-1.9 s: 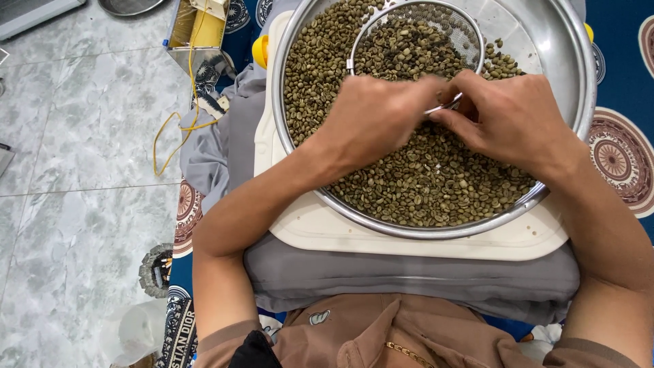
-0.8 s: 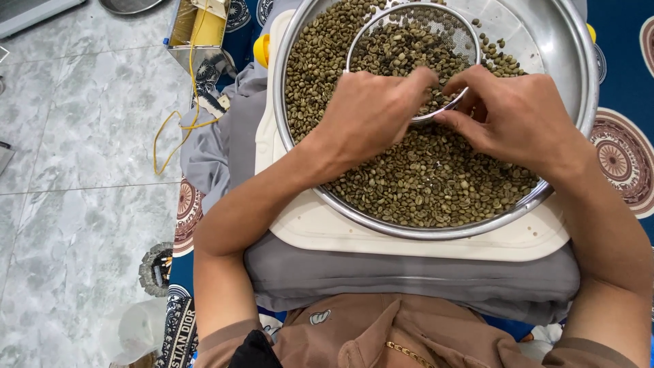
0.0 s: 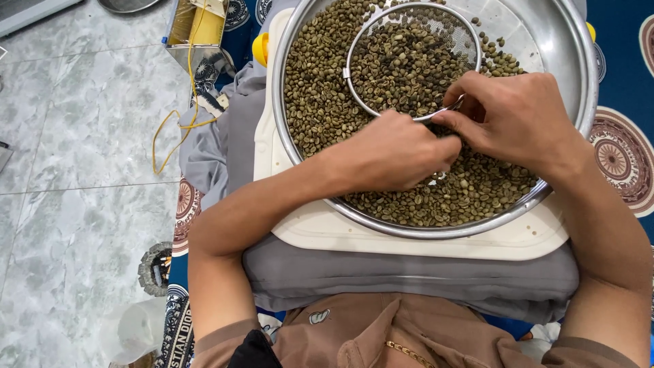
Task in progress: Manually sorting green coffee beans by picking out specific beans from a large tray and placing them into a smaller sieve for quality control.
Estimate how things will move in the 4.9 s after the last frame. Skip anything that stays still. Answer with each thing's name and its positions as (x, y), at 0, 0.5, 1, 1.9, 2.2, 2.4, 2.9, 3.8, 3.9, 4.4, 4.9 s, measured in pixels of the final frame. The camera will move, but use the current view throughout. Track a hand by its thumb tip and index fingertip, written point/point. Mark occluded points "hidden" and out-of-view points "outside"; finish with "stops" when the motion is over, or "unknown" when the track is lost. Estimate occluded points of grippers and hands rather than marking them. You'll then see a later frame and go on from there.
small round metal sieve: (414, 61) (417, 61) (417, 62) (428, 51) (430, 48) (430, 50) stops
left hand: (445, 164)/(433, 155) (428, 168)/(420, 168) (431, 163)/(426, 157) (440, 155)/(430, 157) (433, 141)/(435, 144) (438, 148)/(434, 145) (441, 151)/(438, 150) (442, 162)/(442, 160) (435, 156)/(436, 154) (427, 156)/(424, 162) (446, 186)/(448, 155)
right hand: (440, 112)/(453, 100) (442, 112)/(456, 102) (443, 112)/(455, 103) (447, 103)/(463, 92) (448, 100)/(465, 90) (449, 101)/(465, 92) stops

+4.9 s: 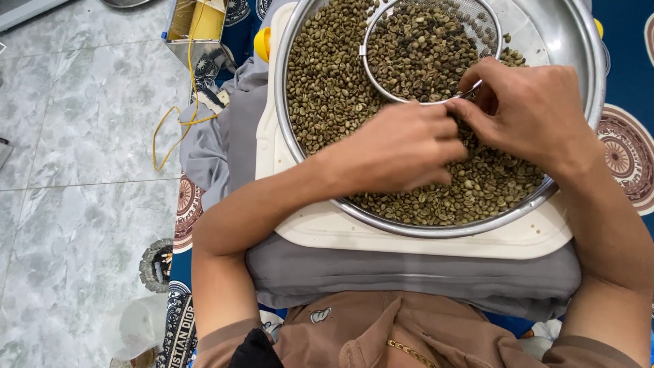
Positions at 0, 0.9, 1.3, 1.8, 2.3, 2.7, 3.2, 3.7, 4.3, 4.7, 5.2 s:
small round metal sieve: (432, 47) (416, 42) (421, 40) (435, 27) (438, 37) (432, 71) (417, 50) (421, 59) stops
left hand: (449, 181)/(452, 150) (420, 141)/(424, 136) (392, 133)/(395, 144) (425, 133)/(419, 125) (436, 138)/(430, 127) (436, 93)/(429, 92) (429, 111)/(428, 83) (432, 127)/(423, 126) (428, 139)/(411, 146) (427, 135)/(434, 132) (466, 163)/(454, 159)
right hand: (457, 97)/(470, 86) (455, 148)/(449, 137) (429, 172)/(428, 149) (451, 139)/(458, 128) (457, 118)/(466, 117) (462, 140)/(465, 107) (454, 156)/(449, 141) (459, 154)/(452, 147) (485, 151)/(479, 145) (480, 155)/(481, 152) (478, 62)/(463, 50)

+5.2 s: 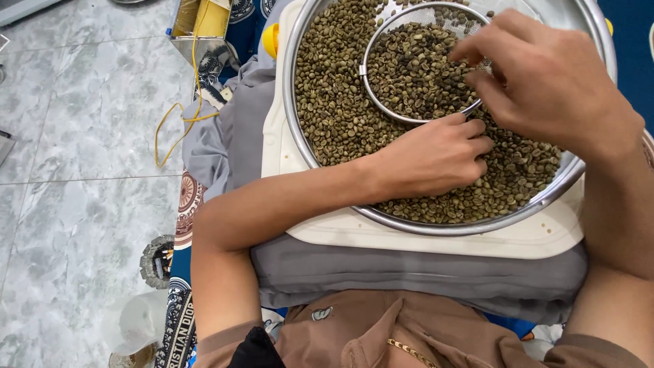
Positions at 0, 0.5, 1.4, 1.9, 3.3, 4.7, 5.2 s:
small round metal sieve: (431, 62) (426, 58) (410, 51) (415, 48) (417, 60) (414, 56) (416, 53)
left hand: (467, 166)/(456, 161) (470, 168)/(464, 163) (433, 153)/(426, 144) (419, 125)/(416, 127) (432, 139)/(418, 142) (431, 127)/(427, 131) (425, 136)/(425, 132)
right hand: (481, 65)/(465, 53) (472, 108)/(469, 101) (471, 143)/(471, 130) (466, 138)/(476, 136) (468, 141)/(468, 140) (445, 144)/(430, 134) (455, 138)/(455, 130)

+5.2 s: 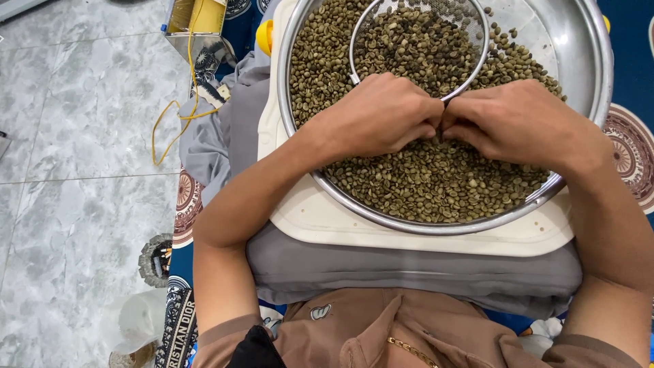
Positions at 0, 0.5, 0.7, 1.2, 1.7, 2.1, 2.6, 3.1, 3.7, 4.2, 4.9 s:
small round metal sieve: (419, 46) (425, 42) (432, 40) (429, 24) (422, 39) (428, 59) (428, 59) (428, 59) (428, 59) (431, 56) (415, 41)
left hand: (427, 131)/(428, 127) (416, 130)/(426, 130) (413, 127)/(417, 130) (395, 139)/(404, 127) (398, 116)/(403, 124) (407, 149)/(403, 149) (424, 114)/(424, 112) (433, 91)/(441, 85) (452, 179)/(450, 175) (411, 123)/(414, 104) (452, 129)/(454, 117)
right hand: (457, 133)/(458, 125) (456, 90)/(458, 85) (454, 86)/(464, 86) (462, 77)/(463, 73) (462, 122)/(460, 112) (460, 152)/(451, 140) (468, 156)/(460, 145) (463, 159)/(461, 155) (468, 97)/(467, 96) (456, 192)/(446, 144) (483, 120)/(479, 117)

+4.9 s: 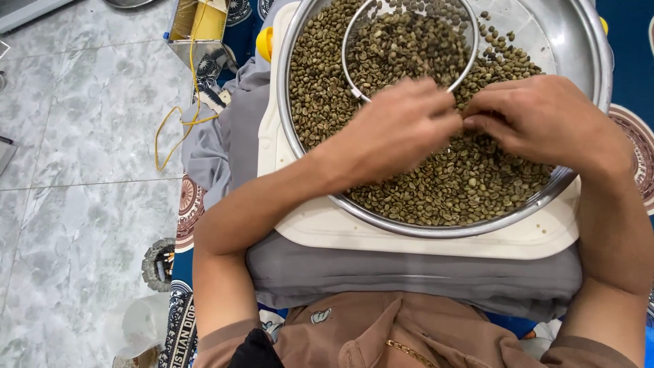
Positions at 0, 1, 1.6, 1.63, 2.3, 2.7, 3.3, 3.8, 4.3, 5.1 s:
small round metal sieve: (410, 46) (412, 42) (418, 42) (419, 40) (423, 27) (432, 18) (425, 35) (430, 29) (425, 25) (400, 14)
left hand: (449, 132)/(451, 120) (449, 128)/(445, 121) (406, 111)/(406, 85) (404, 109)/(405, 84) (413, 78)/(398, 72) (416, 56)/(428, 35) (401, 83)/(392, 76) (419, 74)/(404, 74) (400, 68)/(394, 60) (410, 74)/(399, 41)
right hand: (479, 123)/(475, 119) (487, 58)/(480, 49) (452, 91)/(463, 71) (451, 89)/(463, 70) (449, 67)/(469, 51) (472, 57)/(481, 38) (474, 75)/(479, 56) (456, 81)/(482, 50) (475, 65)/(483, 42) (441, 68)/(445, 13)

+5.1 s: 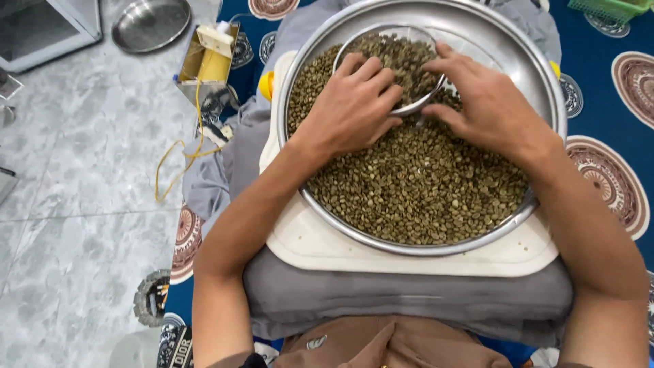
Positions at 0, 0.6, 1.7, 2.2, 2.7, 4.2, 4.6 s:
small round metal sieve: (389, 68) (382, 74) (392, 100) (408, 73) stops
large round steel tray of coffee beans: (422, 122) (422, 122) (423, 122) (423, 101) (416, 88) (419, 103) (419, 103)
left hand: (400, 117)/(390, 89) (382, 106)/(383, 93) (404, 145)/(440, 120) (316, 77)/(320, 47) (277, 53)/(284, 46) (369, 151)/(371, 151) (381, 164)/(386, 156)
right hand: (427, 112)/(427, 68) (493, 127)/(489, 122) (504, 53)/(522, 53) (539, 74)/(546, 61) (524, 111)/(557, 71) (402, 160)/(402, 155) (416, 147)/(408, 137)

